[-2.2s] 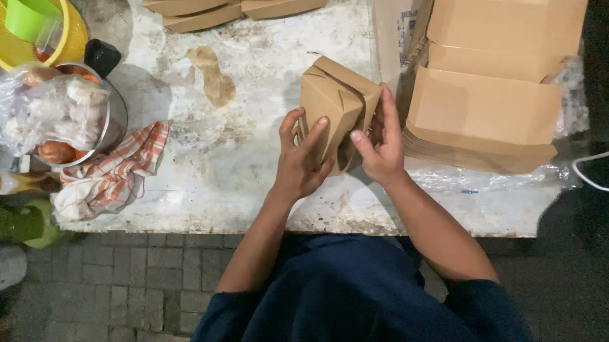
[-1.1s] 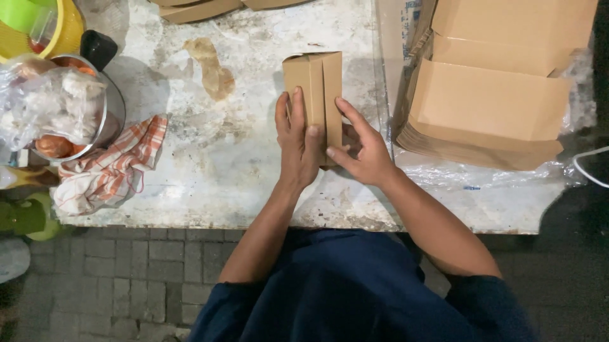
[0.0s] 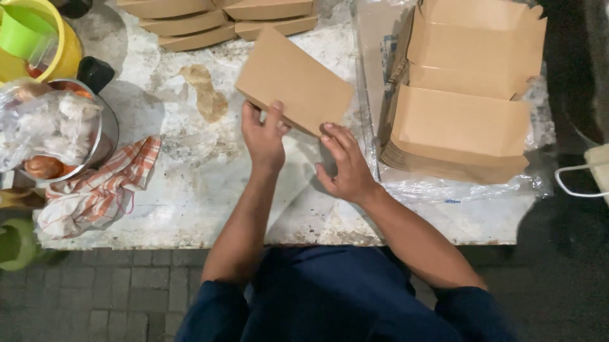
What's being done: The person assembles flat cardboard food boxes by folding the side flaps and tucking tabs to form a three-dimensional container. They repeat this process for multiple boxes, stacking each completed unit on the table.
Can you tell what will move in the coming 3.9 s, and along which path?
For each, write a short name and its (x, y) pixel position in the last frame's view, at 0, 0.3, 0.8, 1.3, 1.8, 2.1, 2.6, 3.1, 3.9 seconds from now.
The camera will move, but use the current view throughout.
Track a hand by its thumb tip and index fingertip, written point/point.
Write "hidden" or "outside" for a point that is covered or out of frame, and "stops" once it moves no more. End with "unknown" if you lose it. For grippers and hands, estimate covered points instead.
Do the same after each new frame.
brown cardboard food box: (294, 82) outside outside outside stops
brown cardboard food box: (466, 90) (466, 90) (466, 90) (466, 90) (463, 92) (465, 91) (356, 103) (297, 120) (267, 95)
left hand: (278, 102)/(263, 94) outside/(254, 27) outside/(246, 10) (416, 159)/(433, 134) (406, 160)/(409, 136) (414, 151)/(405, 143) (286, 145)/(285, 153) (335, 193)/(323, 175) (303, 168)/(302, 163)
right hand: (316, 162)/(321, 135) (316, 169)/(307, 165) (310, 170)/(309, 168) (311, 179)/(314, 174) (312, 177)/(317, 176) (313, 171)/(315, 171) (341, 135)/(330, 135) (351, 121)/(342, 113) (313, 165)/(309, 135)

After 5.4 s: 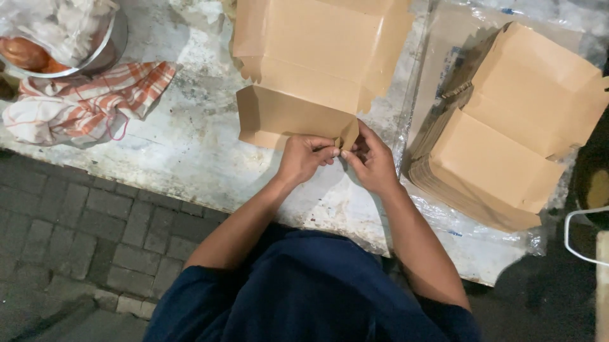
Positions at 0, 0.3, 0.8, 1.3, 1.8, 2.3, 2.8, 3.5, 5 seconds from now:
brown cardboard food box: (309, 81) (308, 83) (304, 85) (345, 69) (327, 64) (331, 65) (364, 69) (378, 75) (409, 92)
left hand: (336, 151)/(336, 143) (336, 152)/(338, 143) (331, 150)/(339, 148) (284, 113)/(255, 95) (306, 136)/(308, 134) (329, 147)/(324, 152) (322, 148)/(330, 133) (331, 150)/(327, 130) (343, 148)/(325, 132)
right hand: (345, 151)/(356, 119) (343, 156)/(352, 124) (337, 151)/(350, 133) (372, 134)/(390, 112) (331, 160)/(345, 140) (351, 144)/(356, 135) (344, 145)/(343, 141) (340, 147)/(345, 147) (343, 156)/(334, 141)

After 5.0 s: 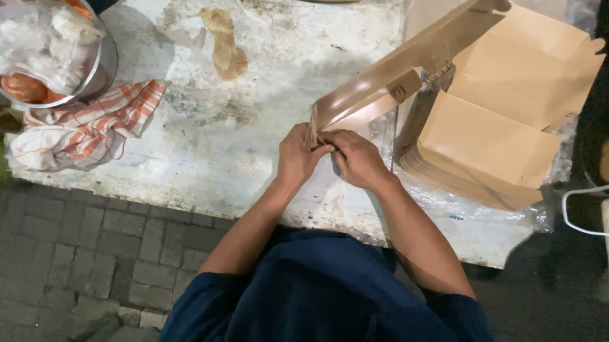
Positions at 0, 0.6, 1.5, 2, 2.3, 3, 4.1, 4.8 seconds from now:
brown cardboard food box: (390, 81) (332, 94) (304, 102) (318, 83) (315, 91) (356, 100) (297, 121) (281, 132)
left hand: (332, 144)/(313, 130) (290, 138)/(282, 108) (351, 139)/(348, 122) (302, 128)/(310, 112) (319, 136)/(290, 123) (327, 146)/(331, 146) (256, 125)/(241, 82) (339, 142)/(326, 129)
right hand: (332, 151)/(322, 138) (370, 128)/(383, 120) (365, 131)/(374, 102) (344, 133)/(347, 136) (343, 136)/(340, 134) (340, 144)/(340, 141) (363, 126)/(380, 101) (338, 142)/(335, 127)

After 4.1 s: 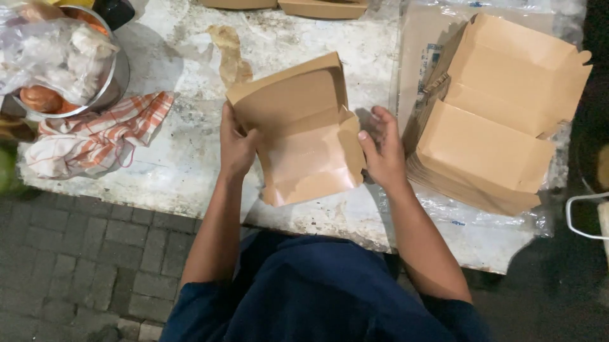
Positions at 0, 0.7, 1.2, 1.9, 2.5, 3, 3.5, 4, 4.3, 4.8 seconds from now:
brown cardboard food box: (299, 128) (283, 140) (278, 140) (288, 139) (288, 140) (287, 145) (302, 135) (295, 135) (293, 140) (294, 140)
left hand: (259, 133)/(245, 92) (340, 149)/(326, 137) (315, 125)/(319, 129) (325, 128)/(327, 128) (329, 137)/(328, 132) (337, 147)/(337, 145) (338, 160)/(339, 136) (335, 151)/(323, 138) (337, 151)/(325, 140) (342, 155)/(333, 140)
right hand: (362, 132)/(377, 109) (338, 149)/(335, 135) (316, 167)/(325, 137) (330, 156)/(342, 130) (330, 151)/(347, 139) (345, 137)/(337, 148) (349, 139)/(351, 135) (339, 149)/(348, 136) (337, 148)/(347, 144) (341, 145)/(349, 150)

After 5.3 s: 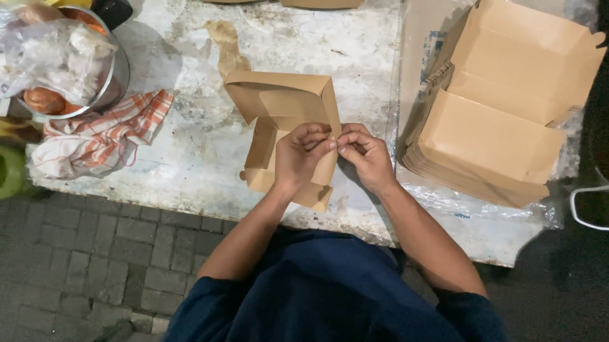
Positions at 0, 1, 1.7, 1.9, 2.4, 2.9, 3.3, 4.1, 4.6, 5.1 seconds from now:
brown cardboard food box: (287, 133) (276, 140) (281, 144) (276, 141) (278, 131) (295, 108) (308, 107) (323, 93) (368, 87) (373, 104)
left hand: (336, 143)/(326, 128) (325, 139)/(323, 153) (339, 143)/(335, 155) (328, 128)/(328, 147) (327, 127)/(317, 137) (340, 130)/(343, 118) (349, 145)/(358, 133) (277, 113)/(273, 102) (328, 137)/(336, 125) (352, 162)/(356, 156)
right hand: (338, 148)/(339, 145) (341, 149)/(348, 146) (342, 141)/(349, 146) (338, 149)/(345, 140) (335, 150)/(339, 138) (334, 147)/(349, 128) (329, 150)/(367, 107) (343, 141)/(381, 96) (376, 142)/(364, 125) (367, 142)/(366, 137)

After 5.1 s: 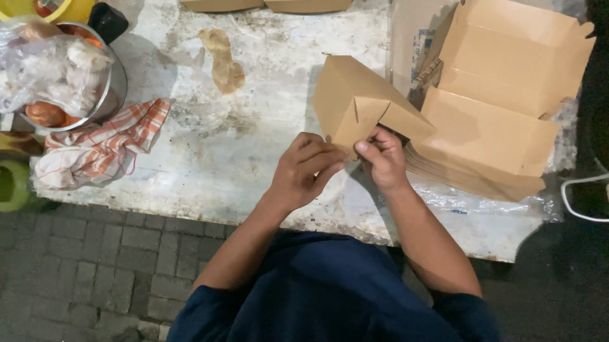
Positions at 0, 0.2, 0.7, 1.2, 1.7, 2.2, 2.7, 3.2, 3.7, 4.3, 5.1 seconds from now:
brown cardboard food box: (364, 105) (362, 106) (357, 105) (356, 102) (357, 102) (355, 88) (318, 95) (326, 101) (334, 110) (339, 109) (345, 115)
left hand: (342, 162)/(347, 157) (332, 151)/(334, 145) (326, 149)/(330, 147) (330, 150)/(335, 147) (326, 146)/(327, 136) (332, 142)/(319, 113) (302, 133)/(264, 95) (311, 151)/(297, 100) (323, 166)/(318, 116) (330, 169)/(333, 125) (342, 161)/(331, 124)
right hand: (360, 143)/(360, 138) (354, 147)/(350, 144) (349, 149)/(345, 141) (344, 152)/(344, 143) (340, 152)/(338, 148) (339, 157)/(329, 150) (328, 156)/(318, 150) (325, 161)/(318, 157) (330, 160)/(342, 152) (341, 159)/(360, 150) (385, 136)/(374, 123)

